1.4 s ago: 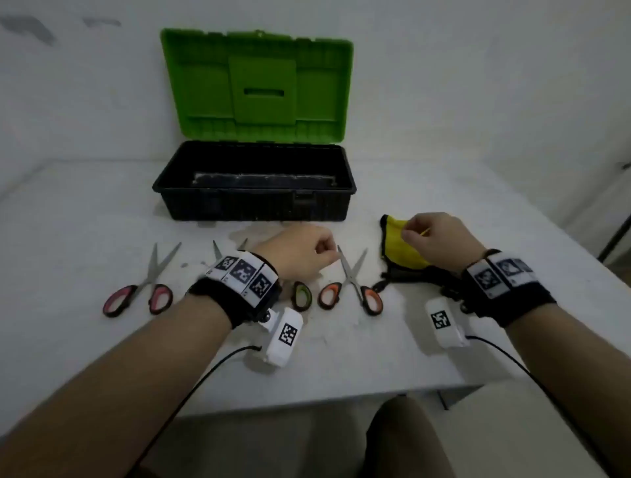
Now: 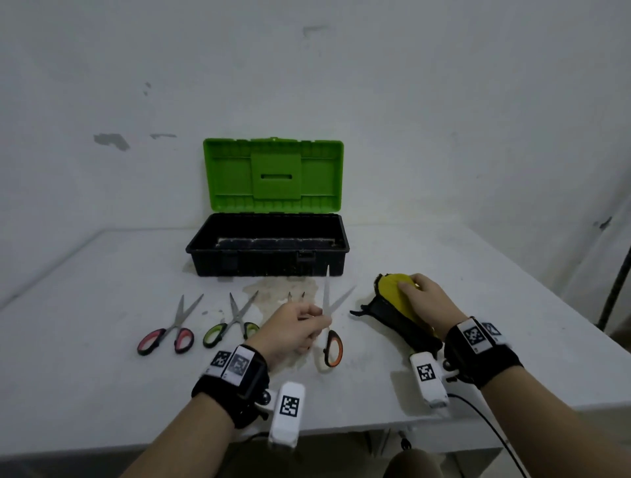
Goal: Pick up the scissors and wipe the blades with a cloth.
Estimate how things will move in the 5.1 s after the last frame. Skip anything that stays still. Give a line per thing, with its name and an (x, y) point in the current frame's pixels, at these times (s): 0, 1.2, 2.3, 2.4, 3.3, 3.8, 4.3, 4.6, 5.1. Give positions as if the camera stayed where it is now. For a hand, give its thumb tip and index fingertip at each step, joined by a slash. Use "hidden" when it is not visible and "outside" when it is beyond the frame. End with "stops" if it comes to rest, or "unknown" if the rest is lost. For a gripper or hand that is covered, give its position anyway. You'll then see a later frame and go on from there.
orange-handled scissors: (327, 315) (330, 300) (342, 304) (346, 306) (349, 306) (357, 305) stops
yellow and black cloth: (394, 306) (378, 301) (372, 325) (376, 332) (400, 304) (387, 334) (379, 341) (394, 326) (384, 345)
left hand: (328, 319)/(326, 322) (328, 304)/(325, 304) (339, 303)/(336, 305) (343, 306)/(341, 309) (346, 311)/(341, 312) (353, 310)/(347, 310) (353, 310)/(348, 311) (350, 313)/(343, 314) (356, 313)/(348, 311)
right hand: (400, 281)/(399, 286) (377, 269)/(376, 260) (362, 283)/(367, 281) (360, 289)/(361, 286) (400, 270)/(397, 266) (373, 291)/(372, 288) (362, 304)/(359, 298) (385, 282)/(383, 280) (364, 301)/(361, 295)

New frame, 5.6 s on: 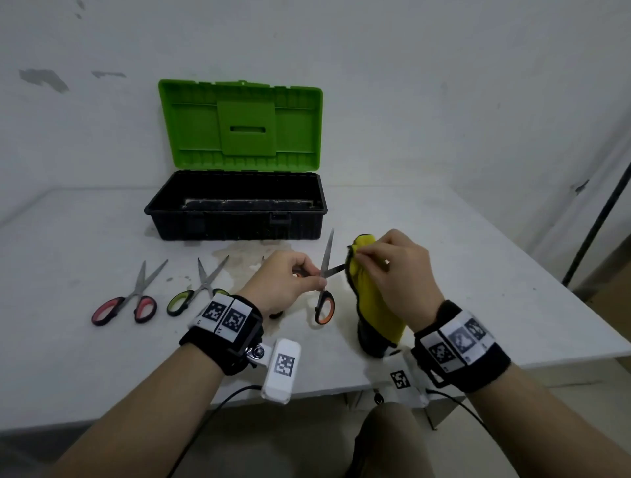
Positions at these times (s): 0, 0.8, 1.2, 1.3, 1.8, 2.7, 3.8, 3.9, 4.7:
orange-handled scissors: (323, 277) (329, 284) (324, 274) (322, 272) (324, 259) (295, 262) (315, 279) stops
yellow and black cloth: (371, 301) (357, 321) (365, 312) (363, 311) (361, 299) (356, 309) (358, 305) (370, 296) (376, 298)
left hand: (326, 282)/(317, 279) (326, 287)/(319, 280) (317, 278)/(316, 269) (316, 272)/(307, 258) (318, 259)/(314, 255) (279, 237)/(288, 248) (301, 255)/(307, 260) stops
right hand: (360, 257)/(357, 253) (341, 273)/(337, 269) (350, 268)/(347, 264) (350, 268)/(346, 263) (350, 250)/(348, 245) (346, 263)/(343, 256) (357, 255)/(348, 254) (375, 246)/(367, 245) (373, 249)/(369, 246)

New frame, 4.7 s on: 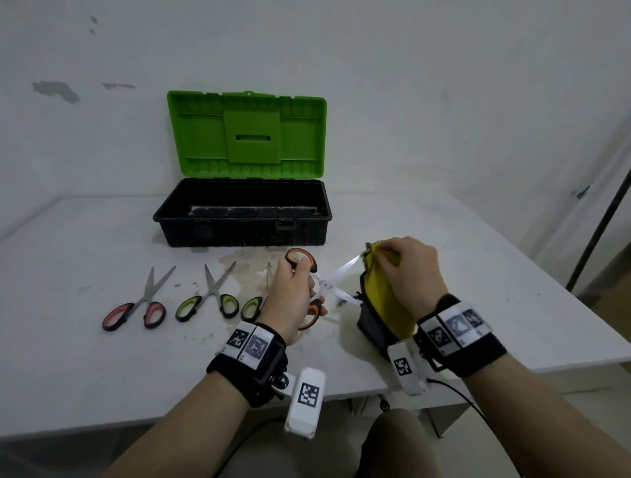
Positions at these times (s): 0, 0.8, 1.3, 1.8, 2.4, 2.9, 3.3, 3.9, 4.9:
yellow and black cloth: (383, 304) (382, 302) (380, 306) (358, 323) (361, 326) (353, 325) (361, 321) (360, 333) (366, 324)
left hand: (304, 259)/(310, 267) (304, 258)/(309, 266) (305, 266)/(312, 272) (315, 258)/(320, 267) (305, 268)/(314, 271) (300, 265)/(314, 271) (299, 266)/(313, 269) (311, 260)/(316, 275) (310, 263)/(314, 280)
right hand: (379, 255)/(375, 252) (382, 255)/(377, 252) (376, 260)/(371, 258) (343, 283)/(339, 285) (349, 279)/(339, 277) (336, 283)/(328, 277) (353, 266)/(347, 266) (336, 282)/(335, 284) (360, 268)/(364, 273)

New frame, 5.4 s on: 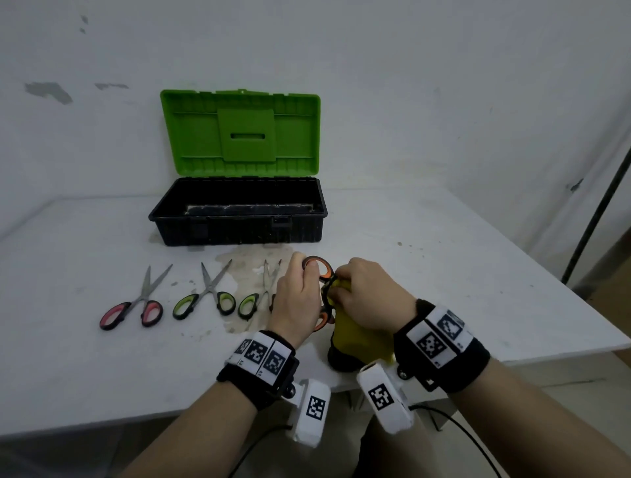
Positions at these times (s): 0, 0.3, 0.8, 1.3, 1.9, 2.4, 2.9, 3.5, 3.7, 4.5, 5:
orange-handled scissors: (323, 288) (326, 285) (319, 286) (321, 289) (329, 287) (324, 282) (320, 276) (316, 270) (306, 270) (318, 278) (314, 283)
yellow and black cloth: (355, 335) (361, 318) (356, 324) (352, 329) (357, 315) (362, 318) (359, 318) (362, 314) (361, 312) (365, 307) (367, 309)
left hand: (311, 259)/(313, 277) (307, 256)/(313, 271) (297, 264)/(305, 261) (304, 262)/(316, 265) (302, 255)/(315, 265) (298, 259)/(305, 263) (291, 245)/(305, 257) (291, 252)/(295, 264) (292, 257)/(292, 268) (323, 274)/(322, 276) (316, 282)/(314, 276)
right hand: (331, 283)/(341, 291) (356, 259)/(358, 268) (338, 292)/(336, 264) (328, 291)/(331, 284) (350, 279)/(349, 278) (349, 281)/(347, 279) (352, 284)/(349, 284) (354, 274)/(351, 271) (352, 271)/(350, 269) (359, 267)/(357, 262) (360, 269)/(358, 264)

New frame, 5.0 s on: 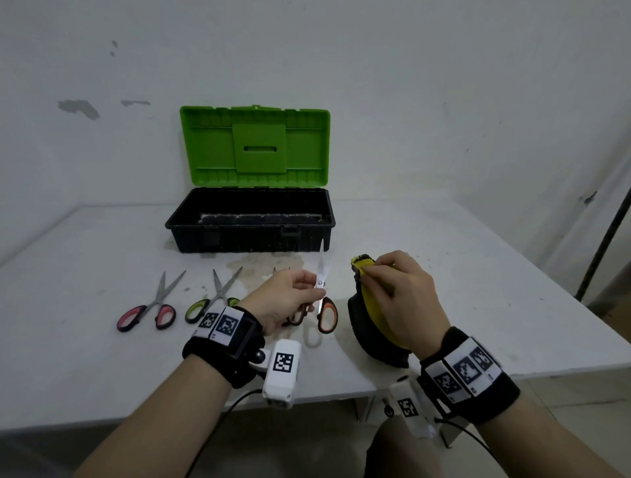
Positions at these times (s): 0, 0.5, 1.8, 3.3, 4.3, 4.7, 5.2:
orange-handled scissors: (320, 291) (320, 292) (340, 295) (336, 297) (331, 303) stops
yellow and black cloth: (372, 317) (369, 321) (360, 330) (376, 318) (394, 321) (379, 324) (379, 320)
left hand: (323, 290)/(321, 284) (323, 290)/(318, 301) (338, 297)/(331, 304) (334, 300)/(326, 308) (331, 305)/(323, 314) (335, 310)/(329, 315) (337, 314)/(330, 313)
right hand: (366, 278)/(363, 273) (364, 282)/(362, 276) (351, 298)/(349, 294) (366, 282)/(365, 280) (389, 276)/(385, 280) (370, 284)/(368, 286) (372, 275)/(367, 273)

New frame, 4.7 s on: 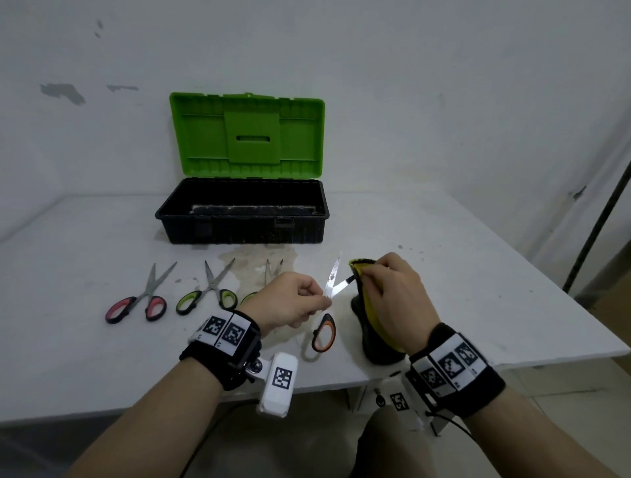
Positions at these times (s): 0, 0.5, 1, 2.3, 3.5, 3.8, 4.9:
orange-handled scissors: (328, 294) (327, 294) (333, 299) (334, 307) (328, 305) (328, 312) (330, 312)
yellow and black cloth: (372, 315) (372, 311) (373, 320) (363, 339) (381, 301) (358, 332) (358, 335)
right hand: (364, 275)/(361, 277) (365, 266)/(361, 264) (359, 276)/(355, 274) (340, 305)/(336, 302) (372, 261)/(369, 266) (340, 295)/(338, 297) (341, 292)/(340, 296)

